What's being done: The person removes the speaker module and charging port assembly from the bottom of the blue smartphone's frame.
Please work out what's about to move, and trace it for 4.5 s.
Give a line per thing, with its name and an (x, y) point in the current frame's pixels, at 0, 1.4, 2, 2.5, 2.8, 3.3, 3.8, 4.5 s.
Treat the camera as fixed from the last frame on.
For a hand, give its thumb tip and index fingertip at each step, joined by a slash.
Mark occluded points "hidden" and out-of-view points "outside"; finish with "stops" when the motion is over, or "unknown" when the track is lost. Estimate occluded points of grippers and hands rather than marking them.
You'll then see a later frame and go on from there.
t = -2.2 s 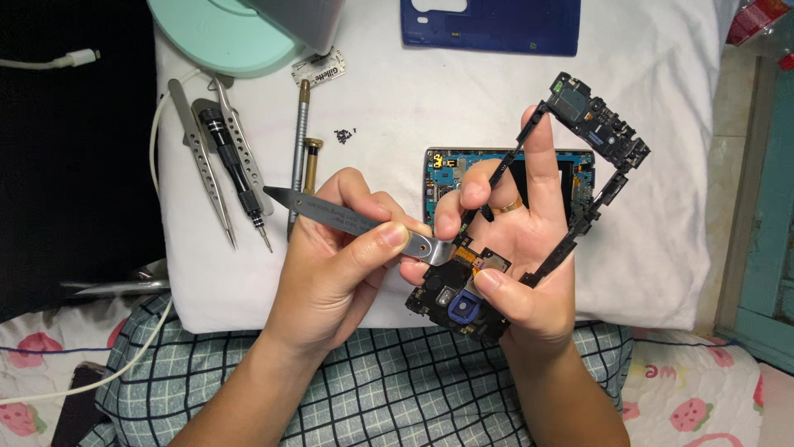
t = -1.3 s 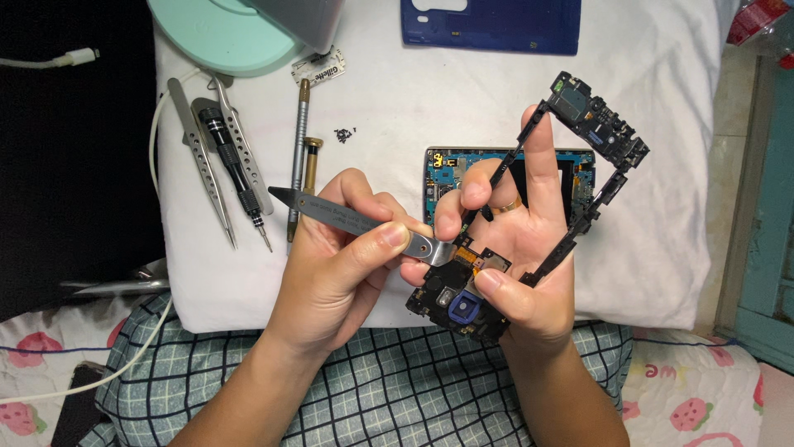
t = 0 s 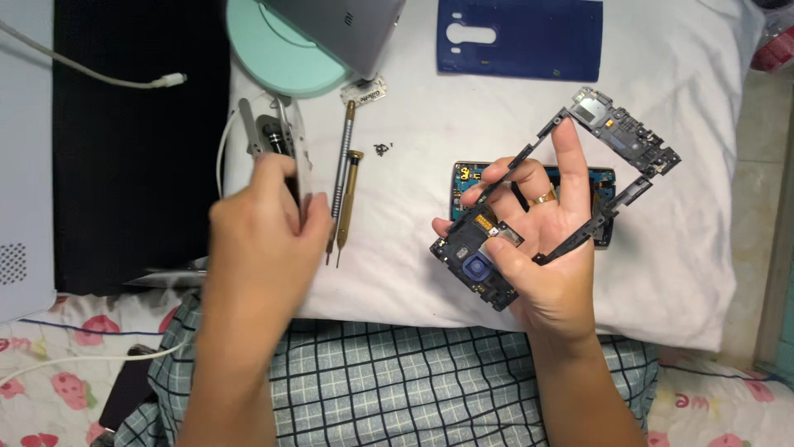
black phone midframe: (555, 199) (545, 196) (557, 210) (530, 221) (535, 222) (545, 223) stops
flat metal pry tool: (301, 168) (318, 178) stops
silver craft knife with brass ends: (341, 178) (341, 178) (327, 164) (308, 257) (313, 267) (321, 241) (339, 219) (343, 228)
blue camera lens cover: (478, 266) (493, 264) (491, 283) (464, 295) (462, 297) (469, 297) (476, 302) (482, 305)
small metal module with orange flex cable: (501, 233) (509, 229) (512, 246) (486, 261) (486, 263) (494, 264) (502, 265) (508, 268)
left hand: (317, 197)/(305, 182) (305, 173)/(301, 182) (317, 191)/(311, 195) (380, 253)/(349, 238) (388, 255)/(336, 246) (385, 234)/(341, 229) (375, 212)/(349, 209) (378, 224)/(352, 221)
right hand: (486, 239)/(560, 126) (503, 233)/(546, 116) (506, 248)/(563, 129) (477, 261)/(535, 145) (476, 266)/(545, 147) (484, 267)/(556, 148) (494, 269)/(560, 143) (496, 266)/(567, 140)

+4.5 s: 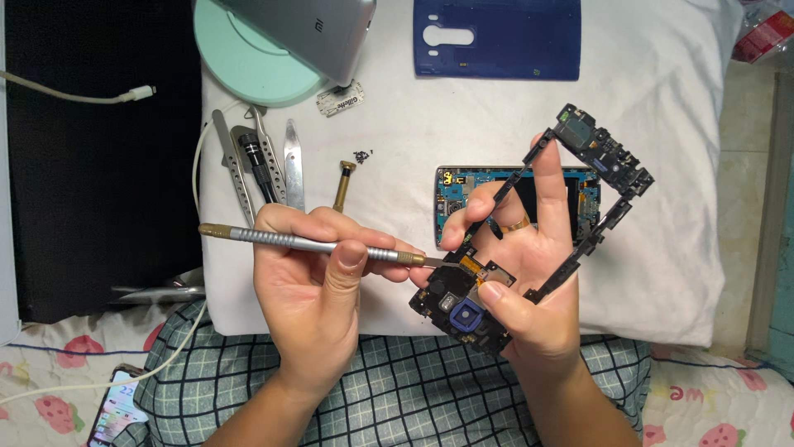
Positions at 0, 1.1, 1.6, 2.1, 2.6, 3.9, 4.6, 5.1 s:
black phone midframe: (532, 230) (538, 233) (536, 232) (548, 232) stops
silver craft knife with brass ends: (318, 246) (305, 290) (315, 274) (304, 326) (311, 289) (327, 328) (334, 274) (332, 286)
small metal module with orange flex cable: (491, 277) (493, 278) (493, 279) (488, 276) (495, 274) (502, 274) stops
left hand: (353, 241)/(327, 237) (357, 285)/(314, 275) (358, 267)/(323, 264) (365, 311)/(327, 300) (369, 282)/(330, 270) (382, 322)/(353, 301) (366, 275)/(332, 266) (370, 285)/(341, 271)
right hand: (478, 277)/(546, 143) (488, 286)/(556, 150) (485, 285)/(556, 145) (478, 279)/(574, 152) (485, 279)/(575, 148) (495, 281)/(577, 144) (502, 282)/(572, 139) (500, 280)/(571, 140)

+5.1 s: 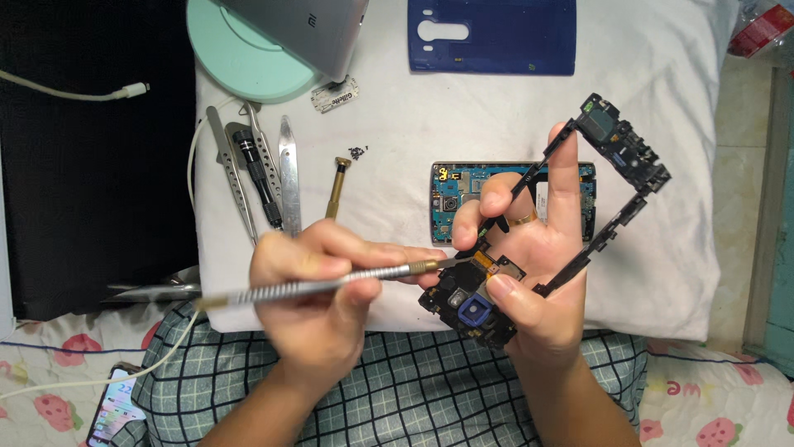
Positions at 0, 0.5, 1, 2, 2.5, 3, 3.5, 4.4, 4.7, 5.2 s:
black phone midframe: (546, 223) (519, 207) (511, 211) (514, 214) (514, 215) (512, 215) (522, 211) stops
silver craft knife with brass ends: (325, 284) (301, 302) (288, 270) (296, 266) (300, 267) (299, 268) (294, 301) (304, 252) (304, 251) (304, 258)
blue camera lens cover: (474, 310) (449, 292) (445, 297) (450, 301) (451, 302) (451, 302) (445, 295) (452, 302) stops
small metal module with orange flex cable: (501, 271) (464, 264) (455, 271) (461, 277) (462, 278) (462, 279) (456, 274) (463, 277) stops
left hand: (364, 283)/(334, 269) (366, 297)/(357, 281) (366, 265)/(346, 255) (363, 267)/(345, 254) (361, 269)/(343, 256) (362, 267)/(342, 257) (374, 290)/(361, 278) (362, 255)/(346, 245) (361, 256)/(347, 244) (365, 261)/(354, 249)
right hand: (494, 277)/(565, 136) (472, 244)/(444, 221) (452, 247)/(459, 277) (461, 250)/(468, 273) stops

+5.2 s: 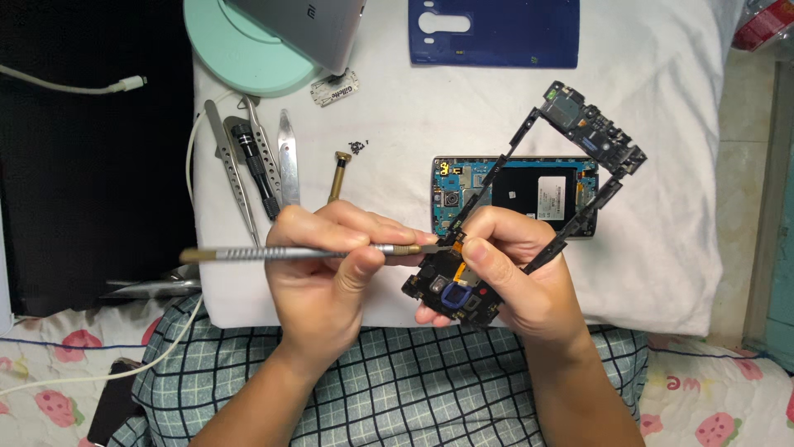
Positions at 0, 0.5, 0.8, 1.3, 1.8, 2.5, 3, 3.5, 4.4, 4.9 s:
black phone midframe: (525, 206) (526, 207) (524, 209) (523, 209) (516, 207) (512, 210) (514, 201) (511, 196) (499, 199) (526, 178)
silver craft knife with brass ends: (308, 253) (305, 256) (309, 252) (308, 252) (301, 263) (305, 256) (279, 264) (266, 273) (283, 265) (392, 271)
blue camera lens cover: (457, 294) (457, 298) (457, 301) (458, 302) (457, 300) (459, 308) (450, 299) (449, 289) (450, 292) (440, 258)
small metal module with orange flex cable: (468, 272) (467, 276) (467, 277) (468, 279) (463, 278) (467, 284) (466, 273) (464, 264) (464, 262) (462, 232)
left hand: (369, 257)/(358, 244) (376, 262)/(364, 253) (374, 257)/(357, 248) (373, 256)/(357, 246) (387, 269)/(371, 255) (379, 265)/(363, 254) (362, 267)/(344, 253) (351, 271)/(333, 254) (371, 265)/(347, 248) (456, 287)/(419, 241)
right hand: (467, 245)/(471, 268) (465, 247)/(470, 278) (463, 250)/(471, 278) (466, 252)/(473, 279) (457, 251)/(469, 279) (463, 257)/(469, 284) (473, 233)/(453, 269) (473, 224)/(454, 253) (470, 222)/(457, 253) (505, 196)/(456, 230)

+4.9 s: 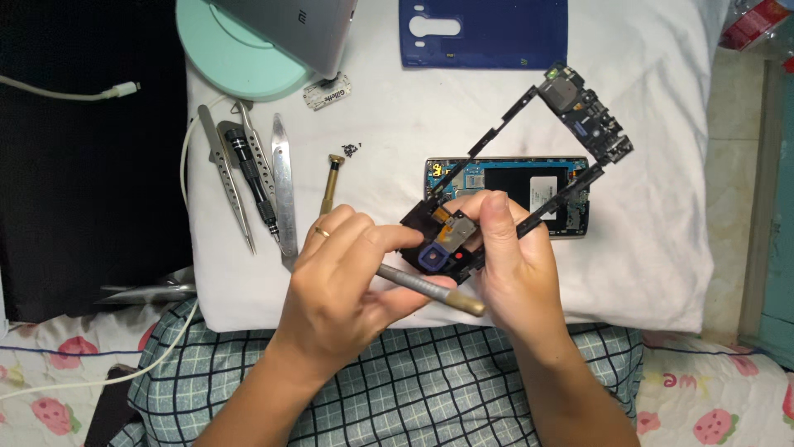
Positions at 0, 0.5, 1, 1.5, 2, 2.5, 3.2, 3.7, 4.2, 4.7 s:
black phone midframe: (516, 178) (515, 189) (504, 188) (486, 167) (490, 175) (490, 173) (491, 179) (488, 184) (547, 151) (533, 142)
silver craft knife with brass ends: (385, 271) (406, 283) (403, 284) (387, 266) (387, 264) (390, 264) (396, 266) (398, 264) (359, 244) (354, 234)
blue camera lens cover: (433, 257) (417, 251) (410, 250) (394, 239) (398, 244) (396, 245) (404, 249) (406, 248) hidden hidden
small metal module with orange flex cable: (454, 231) (443, 232) (434, 230) (419, 217) (422, 223) (421, 225) (422, 228) (422, 227) (398, 220) (404, 211)
left hand: (448, 285)/(412, 241) (444, 252)/(419, 228) (435, 255)/(409, 239) (420, 245)/(389, 228) (425, 242)/(394, 233) (422, 242)/(392, 239) (428, 250)/(395, 250) (432, 271)/(397, 248) (389, 233)/(362, 232) (395, 227)/(378, 212)
right hand: (496, 195)/(449, 229) (478, 206)/(441, 228) (473, 213)/(460, 241) (448, 226)/(458, 234) (443, 228)/(464, 232) (445, 227)/(467, 230) (449, 226)/(467, 231) (448, 227)/(464, 233) (503, 194)/(528, 204) (497, 184)/(519, 177)

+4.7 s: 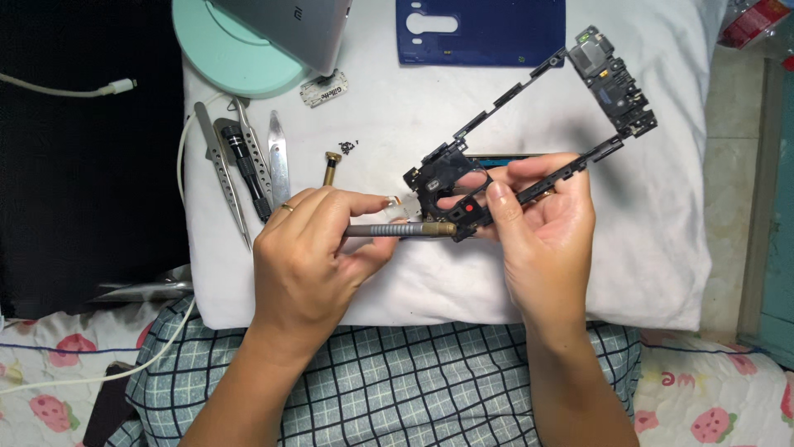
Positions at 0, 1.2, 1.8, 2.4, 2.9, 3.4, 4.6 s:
black phone midframe: (531, 139) (596, 126) (592, 122) (602, 124) (626, 123) (541, 148) (527, 157)
silver craft knife with brass ends: (352, 231) (399, 103) (444, 57) (419, 75) (429, 86) (423, 183) (422, 196)
small metal module with orange flex cable: (402, 209) (422, 125) (441, 96) (445, 103) (478, 114) (487, 204) (479, 213)
left hand: (394, 224)/(376, 210) (404, 115)/(387, 129) (420, 63)/(417, 80) (423, 96)/(409, 101) (473, 99)/(460, 103) (474, 212)/(470, 205) (464, 208)/(462, 217)
right hand: (495, 181)/(517, 175) (558, 159)/(581, 136) (558, 154)/(582, 133) (571, 155)/(592, 130) (567, 153)/(551, 139) (483, 212)/(479, 213) (477, 217)/(480, 228)

